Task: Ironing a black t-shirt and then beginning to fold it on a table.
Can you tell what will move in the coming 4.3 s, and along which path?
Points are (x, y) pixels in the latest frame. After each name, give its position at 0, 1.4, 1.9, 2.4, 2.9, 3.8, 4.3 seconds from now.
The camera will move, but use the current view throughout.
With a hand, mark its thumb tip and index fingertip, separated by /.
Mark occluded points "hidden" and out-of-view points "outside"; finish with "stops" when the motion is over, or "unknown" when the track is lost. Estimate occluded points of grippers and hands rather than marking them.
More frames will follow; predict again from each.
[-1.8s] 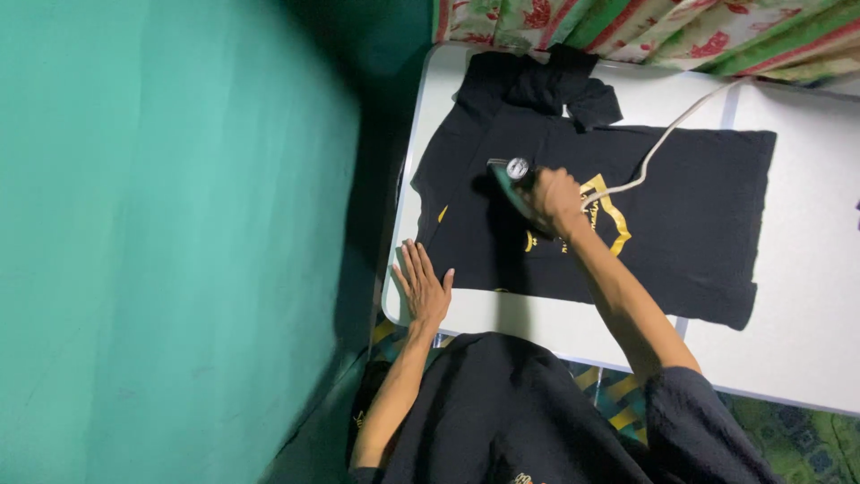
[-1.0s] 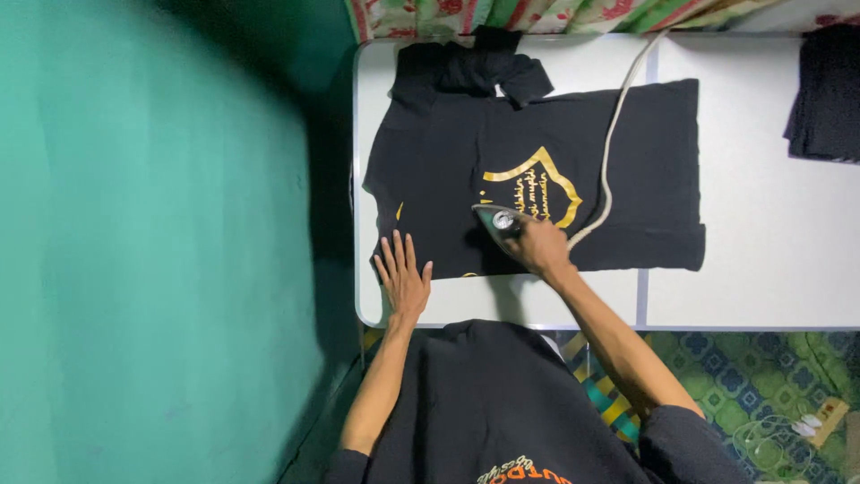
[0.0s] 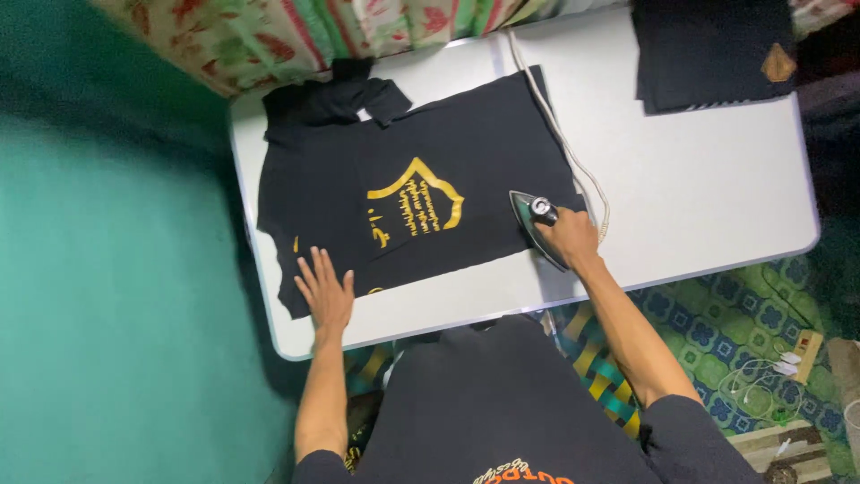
electric clothes iron: (543, 226) (653, 154) (658, 131) (661, 151) (659, 158) (651, 155) (651, 155)
left hand: (352, 272)/(323, 250) (438, 253)/(414, 231) (518, 241)/(503, 211) (501, 246)/(485, 216) (499, 246)/(482, 218) (520, 243)/(497, 214) (482, 247)/(465, 220)
right hand: (536, 225)/(553, 218) (652, 145)/(664, 160) (650, 135)/(661, 156) (661, 158)/(670, 169) (640, 173)/(662, 167) (552, 220)/(576, 188) (561, 216)/(581, 184)

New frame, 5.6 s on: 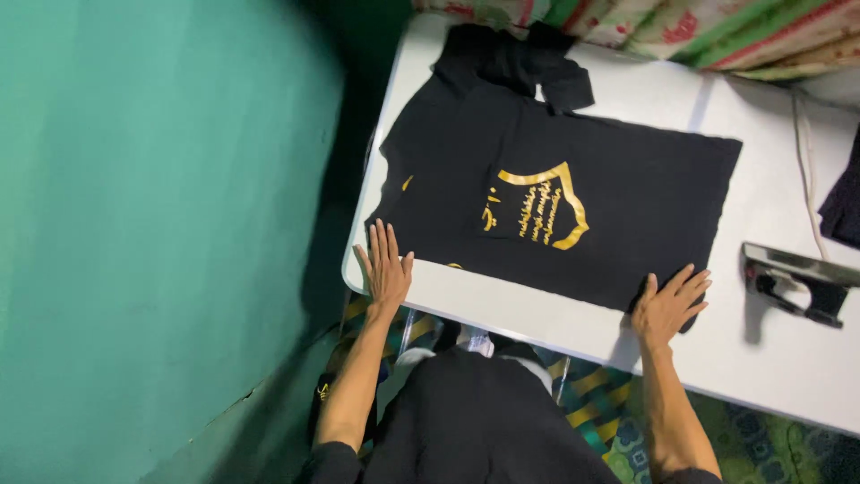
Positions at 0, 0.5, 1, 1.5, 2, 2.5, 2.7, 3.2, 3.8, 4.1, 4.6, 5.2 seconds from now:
black long-sleeved t-shirt with yellow print: (548, 191) (548, 191) (562, 205) (548, 203) (548, 198) (541, 193) (545, 199) (550, 193) (540, 184) (545, 194) stops
left hand: (412, 251)/(389, 224) (394, 240)/(388, 223) (393, 243)/(387, 233) (390, 241)/(384, 241) (392, 241)/(386, 233) (386, 242)/(389, 232) (394, 244)/(395, 238) (391, 244)/(396, 240) (394, 245)/(395, 243) (392, 247)/(396, 247) (391, 248)/(396, 249) (392, 254)/(392, 254)
right hand: (654, 274)/(693, 266) (450, 173)/(442, 158) (479, 138)/(473, 127) (604, 139)/(602, 141) (651, 233)/(663, 220) (607, 193)/(609, 192) (600, 208)/(600, 199) (689, 207)/(692, 205) (682, 238)/(679, 251) (689, 271)/(698, 275) (686, 309)/(695, 312) (668, 319)/(677, 325)

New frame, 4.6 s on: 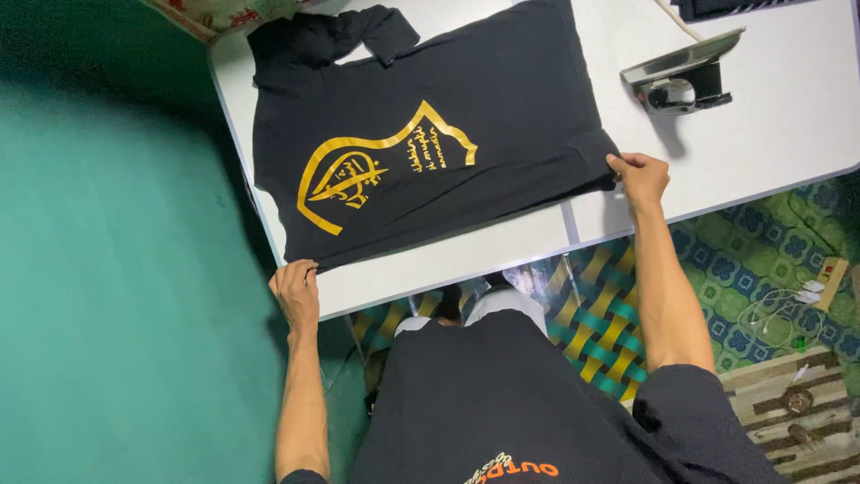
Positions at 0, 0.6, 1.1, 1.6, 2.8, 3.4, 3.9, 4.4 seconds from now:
black long-sleeved t-shirt with yellow print: (423, 138) (428, 137) (426, 140) (423, 131) (421, 128) (410, 138) (403, 138) (404, 142)
left hand: (313, 269)/(316, 267) (316, 273)/(315, 274) (323, 275)/(318, 279) (391, 186)/(383, 167) (403, 203)/(405, 195) (318, 240)/(317, 224) (325, 253)/(317, 227) (321, 239)/(315, 225)
right hand: (607, 158)/(616, 156) (601, 176)/(611, 176) (611, 168)/(619, 159) (581, 141)/(583, 131) (511, 169)/(508, 165) (404, 205)/(383, 189) (366, 221)/(345, 206) (373, 168)/(372, 161)

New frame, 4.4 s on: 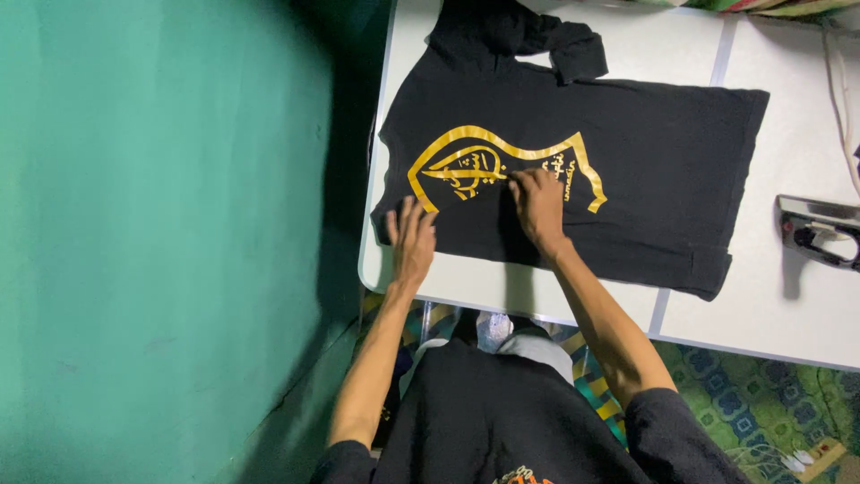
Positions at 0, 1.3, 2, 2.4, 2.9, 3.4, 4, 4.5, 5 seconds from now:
black long-sleeved t-shirt with yellow print: (559, 175) (562, 168) (557, 161) (547, 160) (547, 158) (554, 159) (564, 160) stops
left hand: (432, 227)/(435, 212) (413, 222)/(415, 213) (475, 224)/(466, 193) (509, 185)/(509, 174) (516, 183)/(509, 181) (522, 182)/(516, 181) (551, 198)/(545, 199) (590, 242)/(589, 201) (552, 207)/(550, 174)
right hand: (509, 182)/(511, 174) (527, 184)/(541, 182) (558, 184)/(565, 177) (698, 242)/(698, 237) (696, 251)/(702, 246) (709, 253)/(715, 243) (724, 252)/(729, 242) (663, 266)/(669, 235) (655, 272)/(666, 237)

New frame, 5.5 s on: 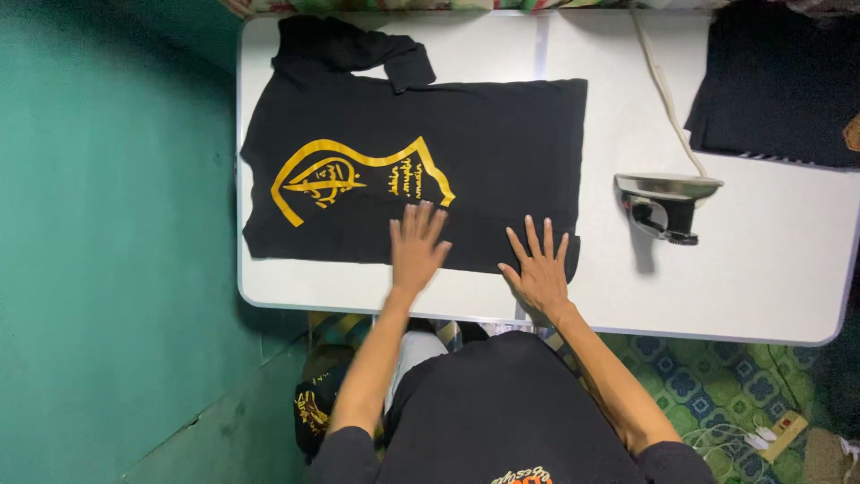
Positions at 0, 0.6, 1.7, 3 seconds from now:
left hand: (449, 244)/(444, 211) (376, 240)/(359, 207) (272, 254)/(266, 259) (329, 244)/(326, 215)
right hand: (499, 265)/(506, 228) (495, 265)/(503, 227) (342, 252)/(329, 227) (359, 237)/(353, 205)

